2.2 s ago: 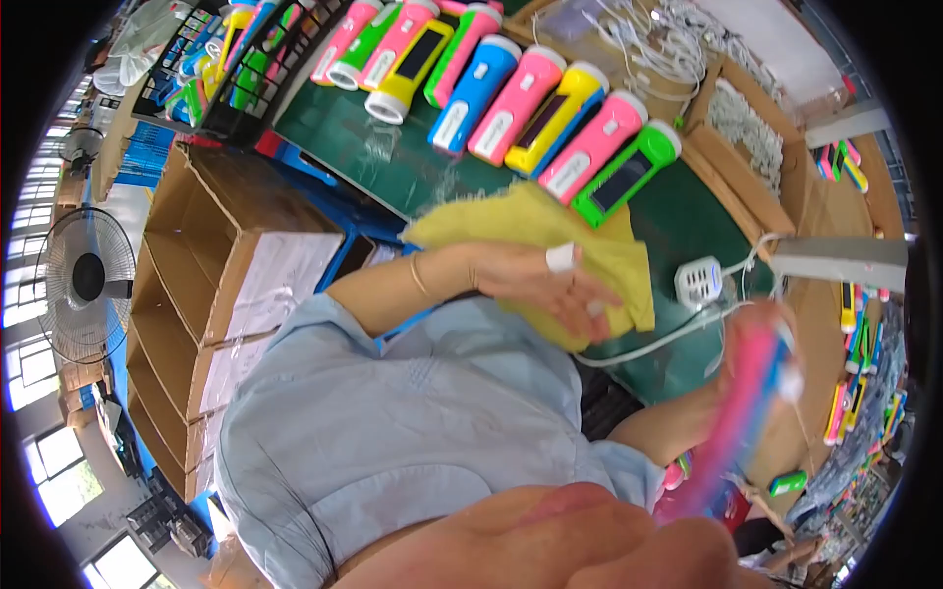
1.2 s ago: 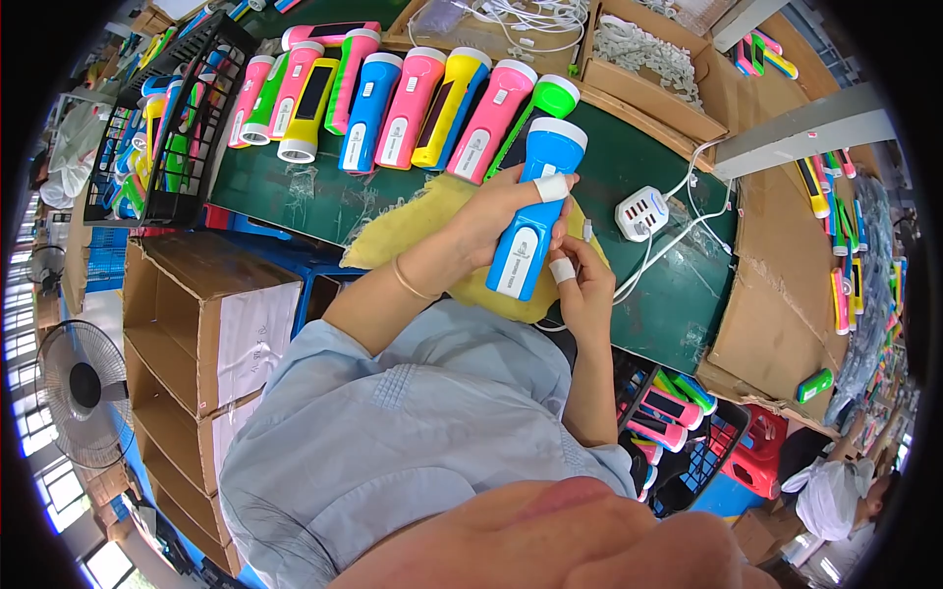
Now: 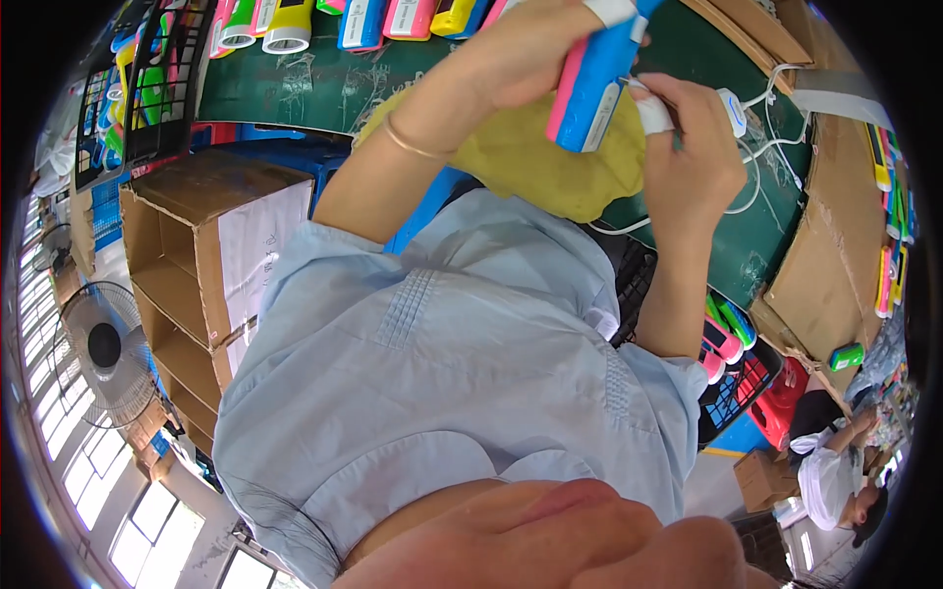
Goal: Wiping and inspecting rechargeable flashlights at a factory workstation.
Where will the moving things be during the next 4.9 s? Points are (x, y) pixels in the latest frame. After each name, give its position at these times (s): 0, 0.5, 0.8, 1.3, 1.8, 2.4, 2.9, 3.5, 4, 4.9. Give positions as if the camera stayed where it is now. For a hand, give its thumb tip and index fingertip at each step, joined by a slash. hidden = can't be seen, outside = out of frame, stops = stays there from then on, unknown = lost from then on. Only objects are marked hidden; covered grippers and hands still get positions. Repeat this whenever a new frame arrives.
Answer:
blue and pink flashlight: (598, 66) (546, 73) (566, 118) (592, 130) (584, 115) (553, 82) (587, 94) (564, 84) (581, 75) (889, 216)
white USB charging cable: (626, 230) (647, 172) (683, 199) (628, 230) (633, 228) (638, 227) (613, 229) (611, 229) (620, 227) (731, 224)
white multi-port USB charger: (731, 113) (731, 113) (731, 113) (731, 113) (731, 113) (731, 113) (731, 113) (731, 113) (731, 113) (737, 146)
left hand: outside/(642, 25) outside/(590, 1) (534, 158)/(579, 126) (601, 188)/(588, 75) (634, 99)/(628, 53) (603, 86)/(557, 30) outside/(603, 21) outside/(605, 24) outside/(632, 32) outside
right hand: (649, 99)/(651, 84) (554, 234)/(538, 212) (540, 164)/(606, 109) (655, 166)/(644, 174) (648, 144)/(642, 155) (686, 153)/(688, 117) (580, 125)/(563, 100) (592, 113)/(597, 87) (593, 95)/(566, 96) (783, 178)/(784, 157)

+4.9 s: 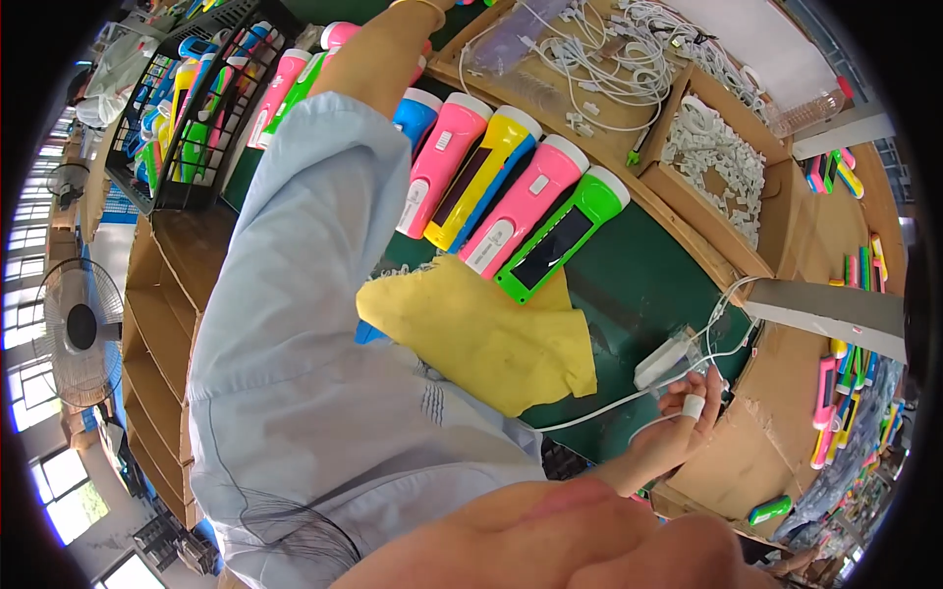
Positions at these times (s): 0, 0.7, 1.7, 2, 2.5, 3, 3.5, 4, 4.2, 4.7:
blue and pink flashlight: hidden (591, 308) (544, 283) (551, 281) (585, 209) (559, 262) (532, 264) (548, 280) (548, 282) (552, 260)
white USB charging cable: (642, 427) (566, 439) (535, 428) (544, 426) (551, 432) (529, 453) (598, 440) (537, 441) (529, 450) (528, 443)
left hand: outside (512, 326)/(524, 353) (560, 299)/(586, 329) (557, 312)/(568, 309) (630, 224)/(600, 179) (556, 268)/(584, 279) (447, 381)/(570, 348) (548, 366)/(546, 297) (539, 370)/(554, 287) (538, 346)/(534, 263)
right hand: (703, 389)/(713, 367) (628, 376)/(666, 306) (583, 366)/(583, 338) (609, 362)/(615, 326) (606, 361)/(613, 341) (525, 425)/(528, 403) (486, 384)/(556, 359) (580, 387)/(562, 390) (568, 387)/(555, 390) (546, 346)/(553, 352)

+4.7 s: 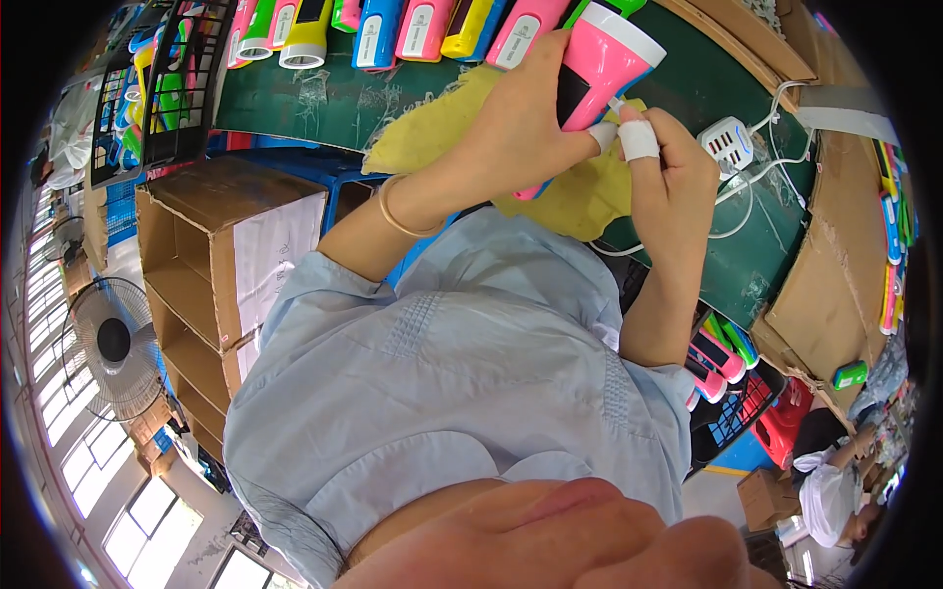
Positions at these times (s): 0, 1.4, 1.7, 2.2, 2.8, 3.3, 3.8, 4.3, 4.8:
blue and pink flashlight: (586, 96) (894, 232) stops
yellow and green flashlight: hidden hidden (686, 167) (579, 136) (588, 39) (609, 78) (580, 93) (638, 244) (593, 138)
white USB charging cable: (622, 252) (654, 245) (665, 235) (626, 254) (641, 243) (634, 248) (659, 194) (699, 219) (634, 251)
right hand: (615, 121)/(623, 135) (691, 146)/(683, 125) (779, 156)/(769, 124) (640, 153)/(644, 127) (705, 154)/(694, 121) (666, 111)/(659, 89) (572, 237)/(563, 218) (581, 185)/(609, 137) (676, 187)/(659, 193)

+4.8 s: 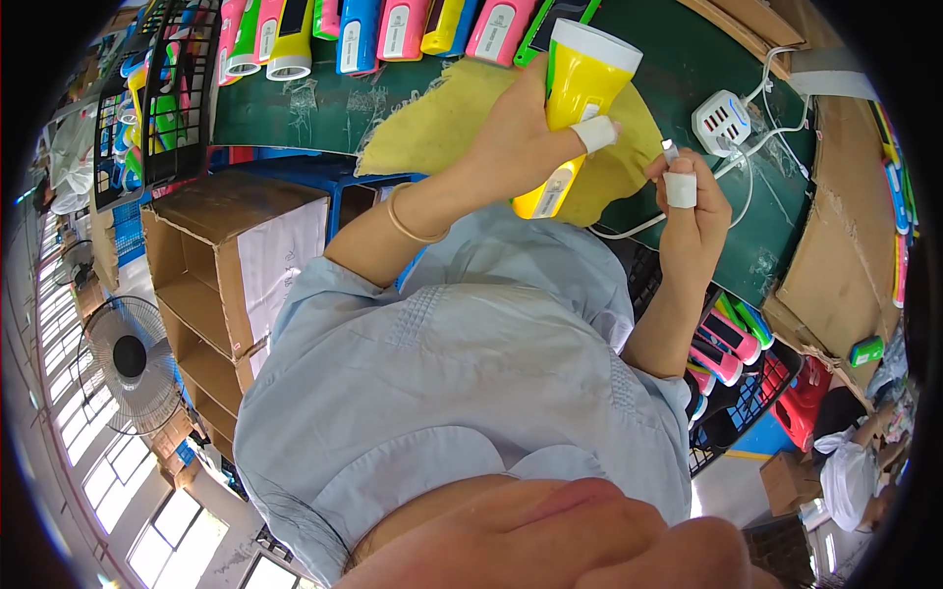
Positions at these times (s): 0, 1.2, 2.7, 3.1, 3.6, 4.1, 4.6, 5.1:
yellow and green flashlight: (576, 118) (570, 89) (585, 70) (836, 182) hidden hidden hidden hidden
blue and pink flashlight: hidden hidden hidden hidden hidden (654, 129) (570, 128) (594, 108)
white USB charging cable: (634, 231) (622, 235) (616, 233) (744, 217) (757, 232) (679, 206) (638, 229) (621, 235)
white multi-port USB charger: (721, 122) (721, 122) (721, 122) (738, 137) (731, 124) stops
left hand: (614, 138)/(582, 88) (605, 95)/(568, 31) outside/(620, 29) outside unknown
right hand: (671, 163)/(654, 170) (650, 130)/(649, 131) (585, 108)/(572, 96) (823, 222)/(809, 183) (792, 192)/(792, 161) (736, 102)/(744, 81) (662, 120)/(657, 94) (659, 148)/(667, 111)

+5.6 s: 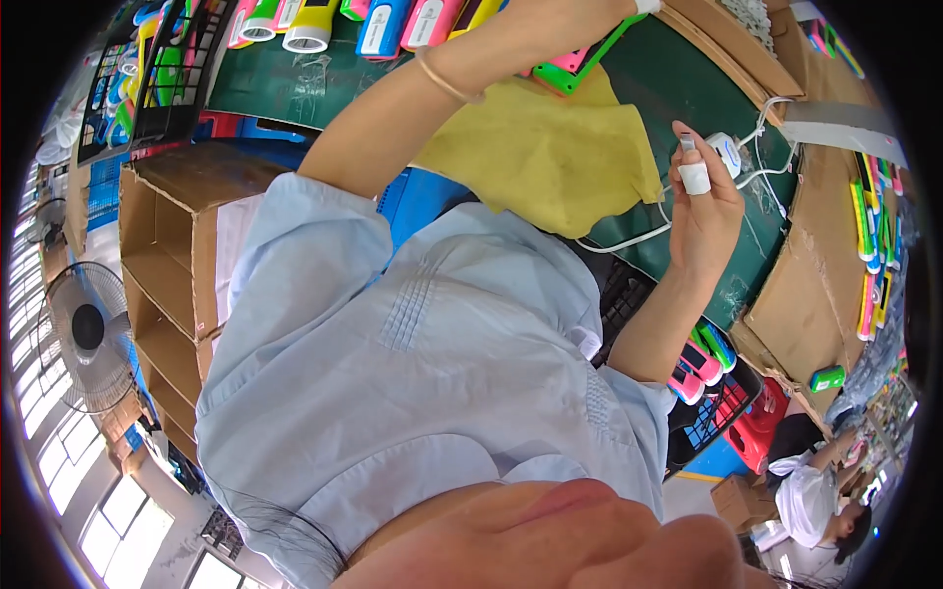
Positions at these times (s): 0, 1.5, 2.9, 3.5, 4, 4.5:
blue and pink flashlight: (572, 53) (573, 194) (525, 94) (589, 109) (828, 279) (856, 335)
white USB charging cable: (631, 243) (691, 227) (624, 248) (604, 245) (736, 282) (701, 241)
white multi-port USB charger: (723, 155) (723, 155) (723, 155) (723, 155) (720, 181) (719, 164)
left hand: outside (578, 240)/(612, 157) (583, 82)/(561, 49) (559, 15)/(610, 41) outside unknown
right hand: (690, 151)/(684, 126) (606, 183)/(620, 144) (672, 185)/(662, 146) (588, 128)/(573, 112) (799, 262)/(807, 241) (752, 179)/(742, 154)

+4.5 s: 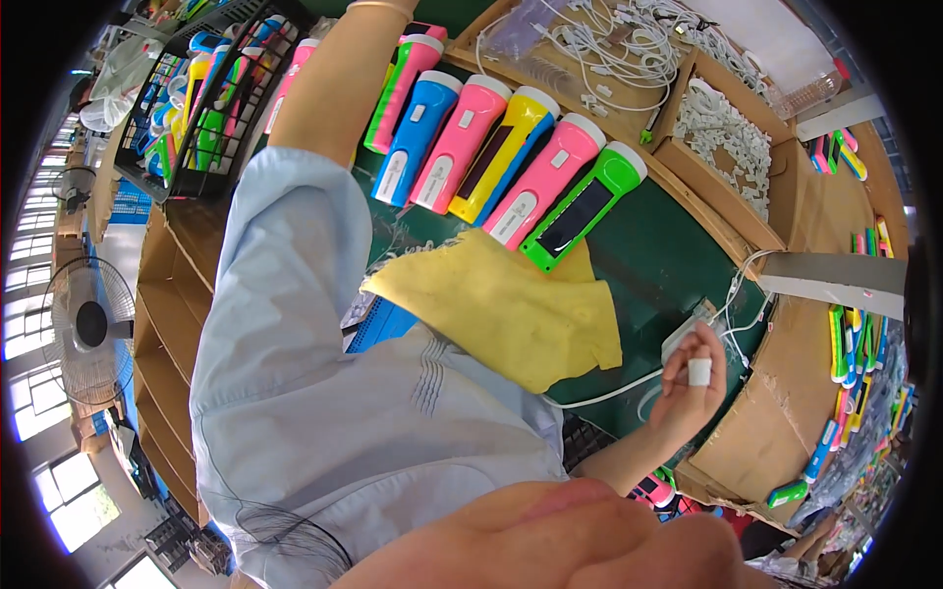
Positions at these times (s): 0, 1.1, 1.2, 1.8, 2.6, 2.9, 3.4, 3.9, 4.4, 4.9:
blue and pink flashlight: hidden (552, 306) (552, 307) (577, 211) (554, 309) (543, 299) (576, 306) (562, 316) (542, 282) (585, 292)
white USB charging cable: (645, 403) (560, 403) (559, 404) (579, 405) (601, 377) (633, 410) (569, 407) (559, 415) (587, 408) (554, 407)
left hand: outside (583, 271)/(602, 290) (582, 266)/(606, 288) (643, 138)/(627, 144) (551, 210)/(612, 235) (520, 318)/(592, 270) (565, 359)/(571, 267) (571, 350)/(579, 282) (581, 258)/(582, 228) (601, 219)/(609, 243)
right hand: (706, 349)/(703, 323) (598, 338)/(601, 314) (599, 340)/(604, 314) (641, 329)/(640, 311) (514, 400)/(507, 396) (516, 346)/(575, 326) (611, 359)/(593, 367) (587, 342)/(585, 349) (671, 380)/(684, 342) (571, 308)/(565, 279)

